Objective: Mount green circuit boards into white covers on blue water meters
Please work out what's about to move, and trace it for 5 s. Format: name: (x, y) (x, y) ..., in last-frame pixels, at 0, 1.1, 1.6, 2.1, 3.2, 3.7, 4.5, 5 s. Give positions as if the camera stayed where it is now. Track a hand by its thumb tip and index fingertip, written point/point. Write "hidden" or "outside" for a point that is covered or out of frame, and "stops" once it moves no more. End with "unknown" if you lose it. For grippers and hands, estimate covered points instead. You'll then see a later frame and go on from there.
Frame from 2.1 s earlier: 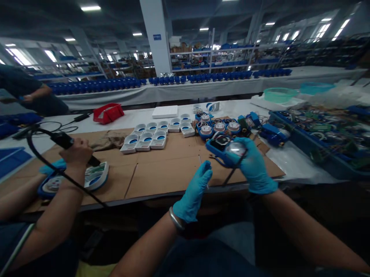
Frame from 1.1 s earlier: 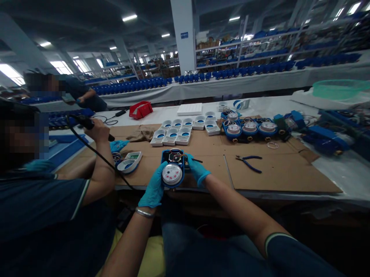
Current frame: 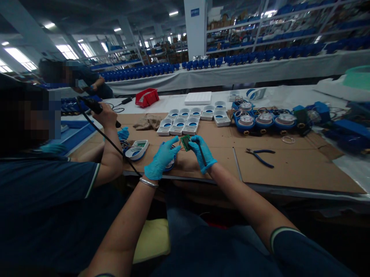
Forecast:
green circuit board: (186, 142) (182, 144) (186, 147) (187, 150) (188, 152) (188, 150) (184, 146) (185, 142)
white meter cover: (190, 127) (190, 127) (190, 127) (190, 127) (190, 127) (190, 127) (197, 147) (200, 149)
thin black stick tool: (202, 155) (200, 149) (206, 159) (209, 156) (209, 158) (205, 137) (202, 156) (193, 146)
left hand: (178, 147)/(179, 139) (179, 150)/(180, 153) (179, 154)/(181, 151) (183, 156)/(184, 156) (184, 157)/(185, 157) (184, 153)/(184, 155) (180, 149)/(180, 151) (184, 144)/(184, 144)
right hand: (190, 143)/(193, 140) (190, 139)/(192, 141) (191, 148)/(194, 147) (194, 149)/(196, 148) (194, 149)/(195, 148) (199, 126)/(195, 124) (199, 154)/(197, 153) (188, 142)/(187, 143)

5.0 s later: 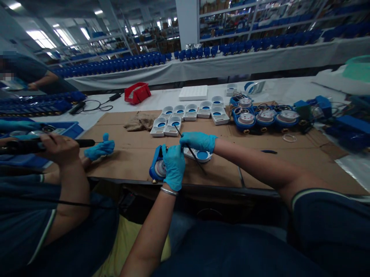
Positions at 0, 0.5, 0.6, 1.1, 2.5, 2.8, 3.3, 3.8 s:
blue water meter: (159, 164) (159, 164) (159, 164) (159, 164) (159, 164) (159, 164) (166, 163) (169, 165)
green circuit board: (182, 146) (191, 149) (191, 150) (190, 152) (196, 150) (196, 150) (194, 151) (193, 151)
thin black stick tool: (191, 150) (198, 148) (198, 150) hidden (201, 129) (203, 129) (211, 136) (218, 143)
left hand: (181, 149)/(181, 149) (204, 166)/(204, 157) (201, 166)/(203, 160) (196, 165)/(198, 160) (192, 152)/(191, 154) (189, 152)/(191, 147) (169, 159)/(167, 158) (171, 156)/(170, 153)
right hand: (185, 147)/(184, 147) (195, 145)/(192, 145) (195, 148)/(192, 148) unknown

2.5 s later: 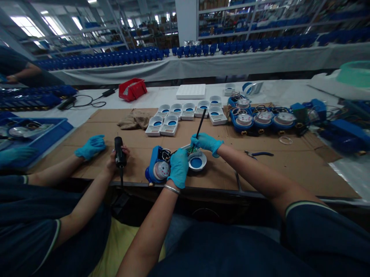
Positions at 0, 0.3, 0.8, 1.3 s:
thin black stick tool: (199, 129) (200, 130) (208, 137) (216, 145)
left hand: (188, 153)/(188, 155) (186, 153)/(188, 148) (164, 161)/(162, 159) (167, 158)/(166, 154)
right hand: (193, 141)/(194, 146) (194, 141)/(194, 146) (199, 144)/(197, 148) (202, 147)/(199, 153)

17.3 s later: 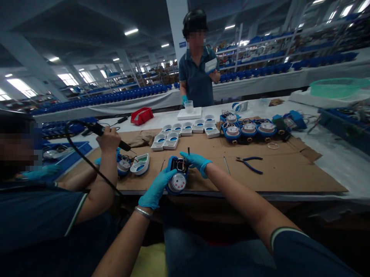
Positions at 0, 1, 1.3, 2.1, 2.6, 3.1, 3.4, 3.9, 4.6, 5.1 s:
thin black stick tool: (189, 155) (191, 168) (192, 165) (211, 169) (213, 170) (214, 170) (214, 170) (214, 170) (212, 168) (181, 142)
blue water meter: (177, 175) (172, 172) (171, 171) (167, 170) stops
green circuit board: hidden (181, 148) (182, 149) (189, 157) (189, 157) (188, 158) (189, 159) (189, 159) (186, 158) (178, 154)
right hand: (181, 152)/(181, 160) (186, 151)/(186, 146) (186, 153)/(186, 147) (195, 158)/(195, 155) (195, 159)/(195, 157) (195, 160)/(195, 158) (194, 161)/(194, 159) (195, 161)/(195, 159) (190, 157)/(189, 155) (179, 140)/(173, 138)

